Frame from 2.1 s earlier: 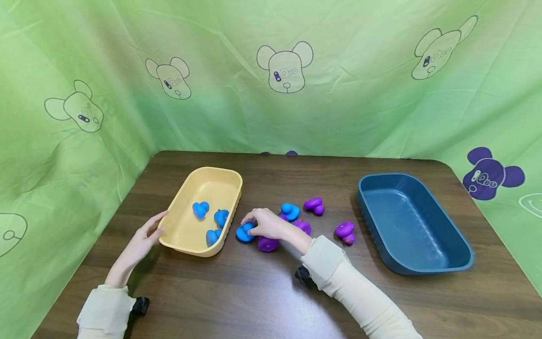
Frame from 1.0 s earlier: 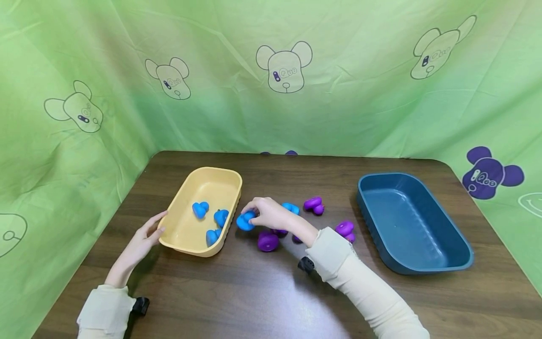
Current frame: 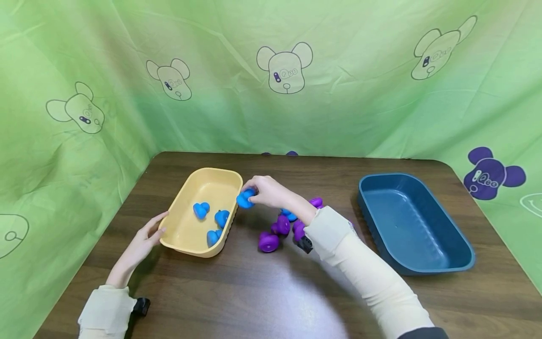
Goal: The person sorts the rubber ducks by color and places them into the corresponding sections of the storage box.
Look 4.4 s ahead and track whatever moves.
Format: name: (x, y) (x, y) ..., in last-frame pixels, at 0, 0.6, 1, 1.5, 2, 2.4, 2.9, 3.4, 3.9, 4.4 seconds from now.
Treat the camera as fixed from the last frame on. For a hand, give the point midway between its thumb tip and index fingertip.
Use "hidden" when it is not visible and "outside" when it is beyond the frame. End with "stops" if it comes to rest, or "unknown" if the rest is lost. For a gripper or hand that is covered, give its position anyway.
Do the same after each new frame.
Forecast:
blue rubber duck: (246, 199) (237, 192) (233, 190) (229, 187) (227, 187) (228, 189) (226, 200) stops
right hand: (260, 195) (250, 187) (247, 184) (244, 183) (242, 183) (242, 185) (246, 185) (256, 187) (267, 190) (279, 194)

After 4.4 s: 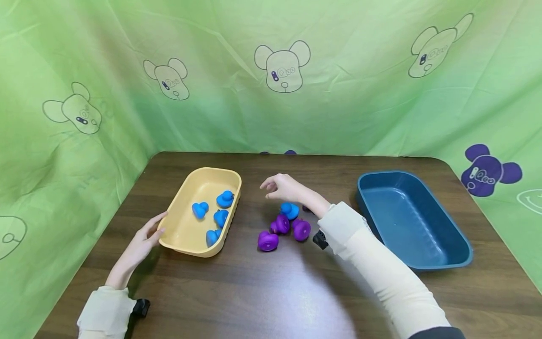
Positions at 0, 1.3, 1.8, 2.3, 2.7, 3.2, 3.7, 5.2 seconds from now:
blue rubber duck: (290, 211) (290, 211) (289, 211) (289, 211) (289, 211) (287, 207) (284, 205) (259, 202)
right hand: (278, 193) (297, 205) (299, 208) (299, 209) (300, 210) (299, 206) (296, 204) (270, 201)

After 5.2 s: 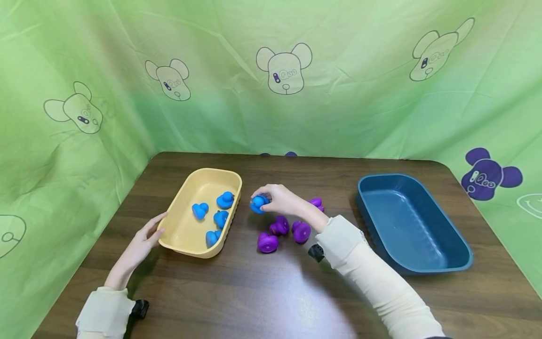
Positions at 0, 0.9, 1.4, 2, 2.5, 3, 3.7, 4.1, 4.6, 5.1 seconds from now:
blue rubber duck: (260, 203) (232, 208) (216, 215) (206, 223) (202, 229) (196, 243) stops
left hand: (180, 221) (180, 221) (180, 221) (181, 221) (180, 221) (181, 221) (180, 221) (181, 221) (181, 208) (220, 198)
right hand: (271, 202) (241, 207) (225, 214) (215, 223) (211, 230) (208, 230) (220, 228) (234, 222) (267, 209) (320, 198)

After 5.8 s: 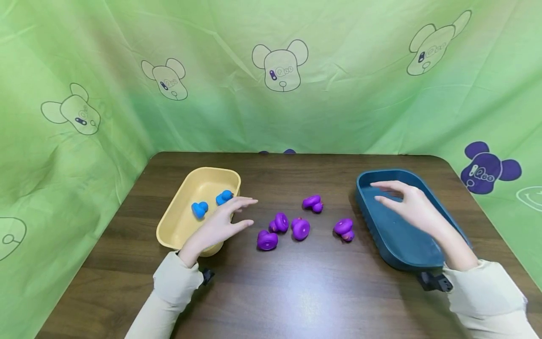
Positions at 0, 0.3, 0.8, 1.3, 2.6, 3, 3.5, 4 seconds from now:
purple rubber duck: (267, 241) (267, 241) (267, 241) (267, 241) (269, 238) (271, 235) (279, 229) (292, 223)
left hand: (269, 211) (276, 221) (281, 230) (283, 235) (285, 236) (287, 232) (294, 226) (307, 222)
right hand: (388, 191) (413, 194) (439, 201) (450, 208) (454, 210) stops

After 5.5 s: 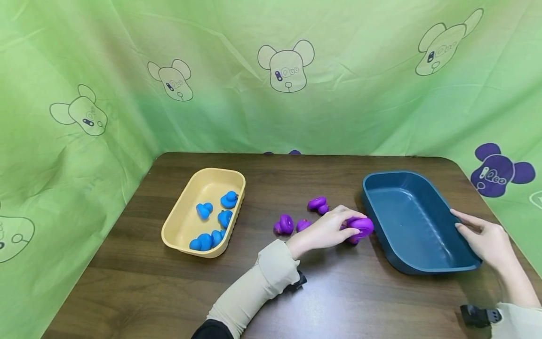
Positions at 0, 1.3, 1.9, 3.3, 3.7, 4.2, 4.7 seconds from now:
purple rubber duck: (361, 227) (399, 225) (407, 229) (408, 245) stops
left hand: (377, 224) (414, 225) (422, 229) (392, 237) (367, 227) (344, 219) (325, 217)

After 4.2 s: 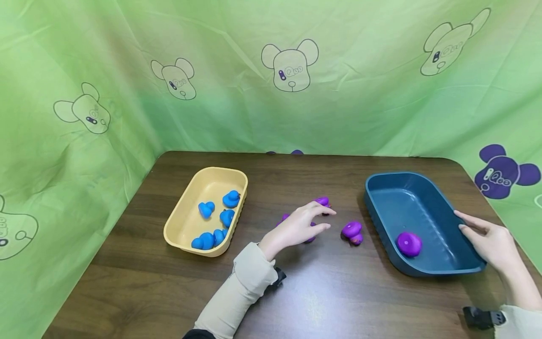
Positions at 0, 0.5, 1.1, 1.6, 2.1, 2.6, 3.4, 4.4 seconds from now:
purple rubber duck: (285, 218) (285, 218) (285, 218) (287, 225) (287, 224) (287, 224) (289, 219) (308, 208)
left hand: (346, 220) (327, 217) (312, 218) (307, 220) (306, 221) (307, 222) (309, 216) (328, 207)

